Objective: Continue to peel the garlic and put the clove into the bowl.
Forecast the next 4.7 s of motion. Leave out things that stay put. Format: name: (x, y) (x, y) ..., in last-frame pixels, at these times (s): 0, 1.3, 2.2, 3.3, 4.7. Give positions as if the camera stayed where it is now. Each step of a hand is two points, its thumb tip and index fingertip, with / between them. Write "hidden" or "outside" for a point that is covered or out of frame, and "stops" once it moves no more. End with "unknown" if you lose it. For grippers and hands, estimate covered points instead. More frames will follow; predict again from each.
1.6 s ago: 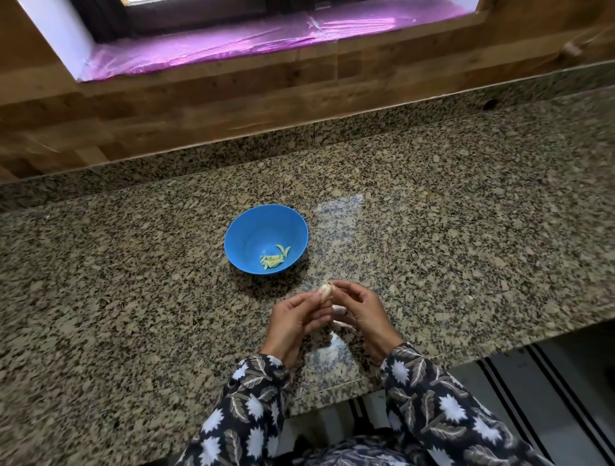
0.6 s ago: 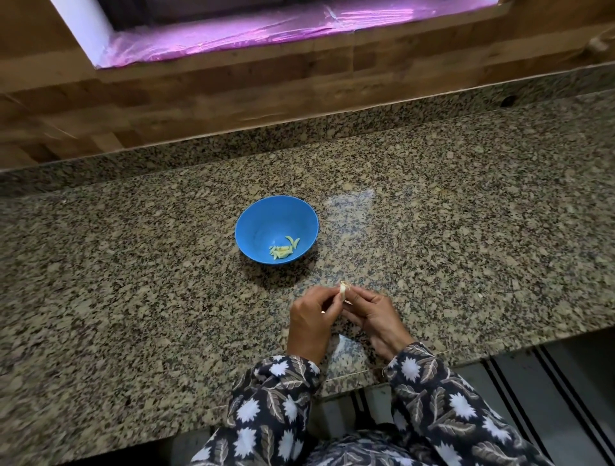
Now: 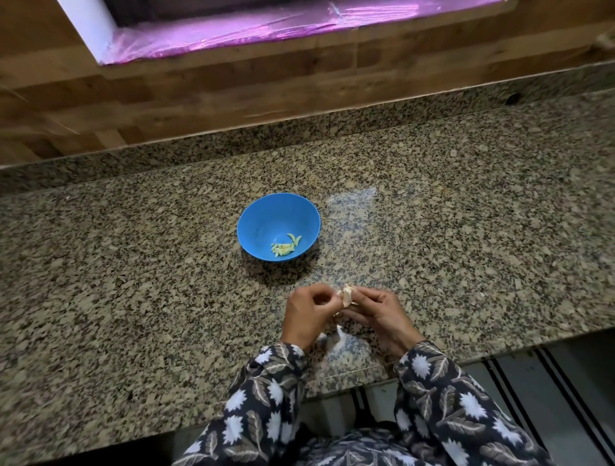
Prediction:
partial garlic bulb: (347, 296) (385, 289) stops
left hand: (341, 296)/(341, 301) (317, 308)/(318, 310) (317, 300)/(319, 301) (313, 300)/(316, 299) (319, 303)/(321, 305)
right hand: (349, 294)/(342, 290) (324, 316)/(324, 286) (321, 307)/(317, 308) (322, 302)/(321, 311) (328, 301)/(326, 294)

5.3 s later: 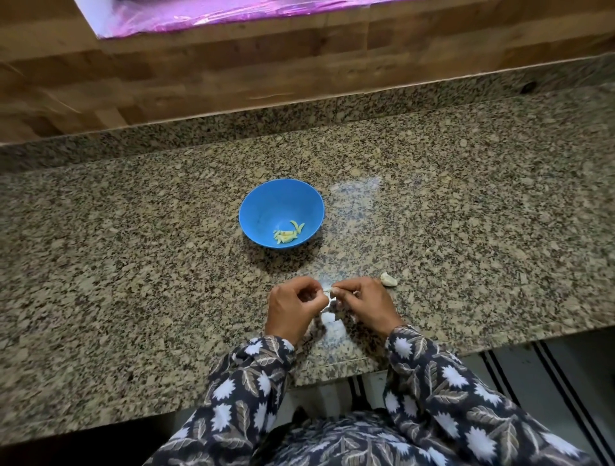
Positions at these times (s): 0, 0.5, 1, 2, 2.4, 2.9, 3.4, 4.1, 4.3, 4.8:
left hand: (319, 293)/(321, 293) (310, 292)/(314, 287) (322, 296)/(319, 280) (315, 293)/(307, 282) (314, 293)/(307, 281) (314, 292)/(308, 281) (314, 294)/(307, 280) (307, 285)/(296, 279) (317, 298)/(314, 286) (321, 289)/(323, 278)
right hand: (330, 288)/(328, 282) (337, 290)/(335, 285) (334, 295)/(328, 303) (332, 297)/(333, 293) (334, 287)/(333, 292) (337, 291)/(333, 289) (329, 291)/(324, 288) (332, 283)/(334, 273) (334, 287)/(334, 278) (329, 295)/(328, 283)

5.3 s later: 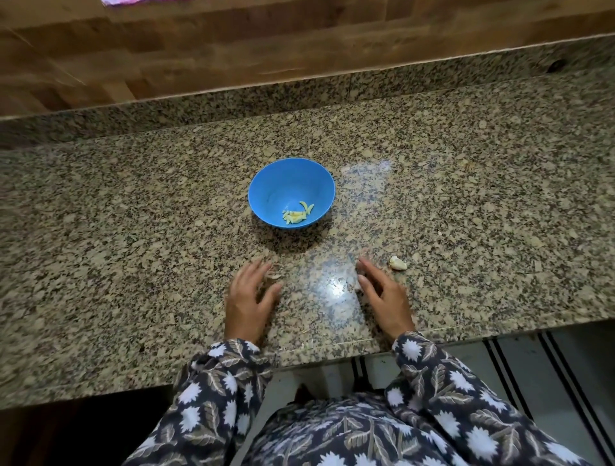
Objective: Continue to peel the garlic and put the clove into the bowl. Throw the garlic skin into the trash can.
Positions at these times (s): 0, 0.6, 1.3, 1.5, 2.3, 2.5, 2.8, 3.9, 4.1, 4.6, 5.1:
left hand: (284, 283)/(273, 258) (338, 321)/(318, 267) (358, 303)/(340, 255) (375, 303)/(374, 265) (294, 339)/(304, 321) (303, 342)/(309, 322) (302, 333)/(306, 315) outside outside outside outside
right hand: (359, 277)/(365, 252) (359, 280)/(356, 262) (366, 275)/(364, 258) (376, 271)/(372, 254) (346, 266)/(345, 244) (336, 232)/(349, 208) (329, 261)/(324, 240) (112, 454)/(102, 443) outside outside outside

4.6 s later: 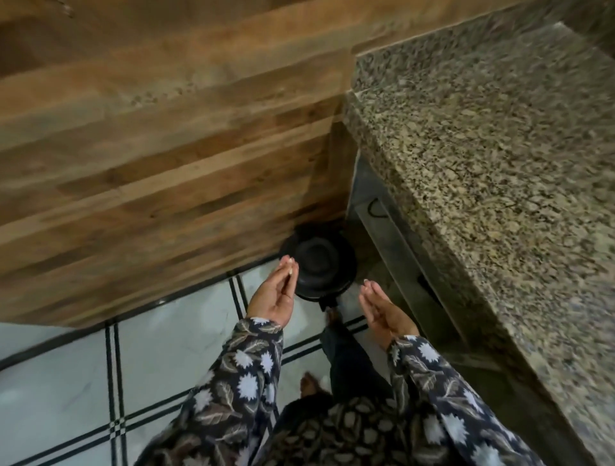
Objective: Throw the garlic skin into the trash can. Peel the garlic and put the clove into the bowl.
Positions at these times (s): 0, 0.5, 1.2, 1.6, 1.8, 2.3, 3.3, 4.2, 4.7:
bits of garlic skin: (289, 268) (305, 260) (304, 265) hidden hidden hidden hidden hidden hidden
left hand: (292, 266)/(296, 258) (302, 265)/(306, 255) (301, 267)/(303, 260) (304, 260)/(304, 256) (301, 250)/(306, 252) (305, 257)/(303, 250) outside outside outside
right hand: (364, 295)/(362, 283) (338, 272)/(334, 264) (326, 265)/(325, 262) (321, 256)/(318, 259) (324, 251)/(318, 259) (324, 257)/(321, 255) outside outside outside

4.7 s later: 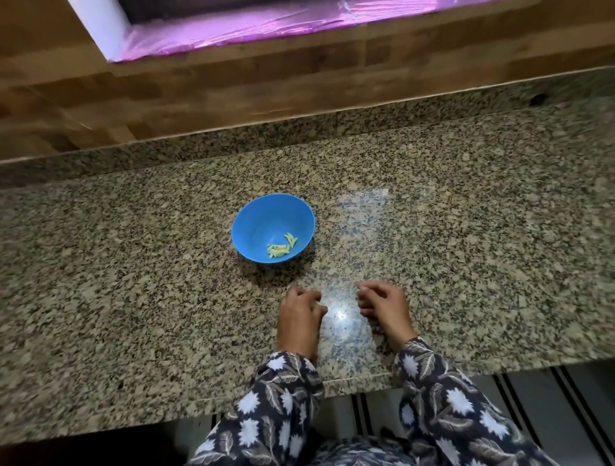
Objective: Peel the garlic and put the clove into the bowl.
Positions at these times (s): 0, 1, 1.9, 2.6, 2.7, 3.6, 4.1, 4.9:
partial garlic bulb: hidden (341, 302) (342, 308) (341, 305) (348, 302) (379, 298) stops
left hand: (324, 303)/(319, 292) (339, 301)/(338, 294) (339, 306)/(340, 302) (337, 303)/(334, 306) (330, 302)/(330, 304) (306, 296)/(305, 296) (321, 307)/(322, 302) (318, 303)/(319, 315)
right hand: (361, 290)/(356, 287) (343, 300)/(339, 294) (344, 307)/(338, 302) (341, 303)/(340, 298) (348, 300)/(347, 295) (328, 320)/(325, 296) (331, 309)/(325, 293) (320, 305)/(318, 300)

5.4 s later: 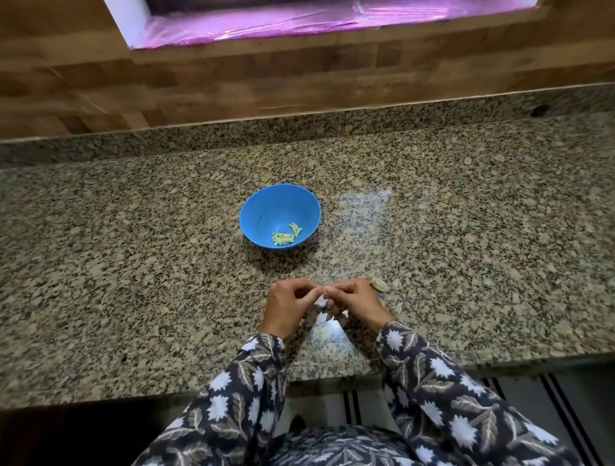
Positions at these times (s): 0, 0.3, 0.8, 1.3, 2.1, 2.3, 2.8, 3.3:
thin garlic clove: (323, 289) (326, 290) (328, 288) (330, 294) (326, 295) (306, 288) hidden hidden
bits of garlic skin: hidden hidden hidden hidden hidden (336, 295) (387, 298) (382, 308)
left hand: (321, 287)/(320, 286) (321, 287)/(322, 288) (322, 279)/(324, 278) (318, 291)/(318, 278) (321, 293)/(310, 284) (302, 289)/(293, 281) (355, 272)/(356, 257) (354, 321)/(363, 306)
right hand: (325, 290)/(320, 296) (327, 285)/(323, 292) (327, 286)/(326, 284) (331, 293)/(330, 302) (330, 295)/(325, 299) (337, 295)/(333, 299) (387, 299)/(385, 301) (383, 307)/(381, 311)

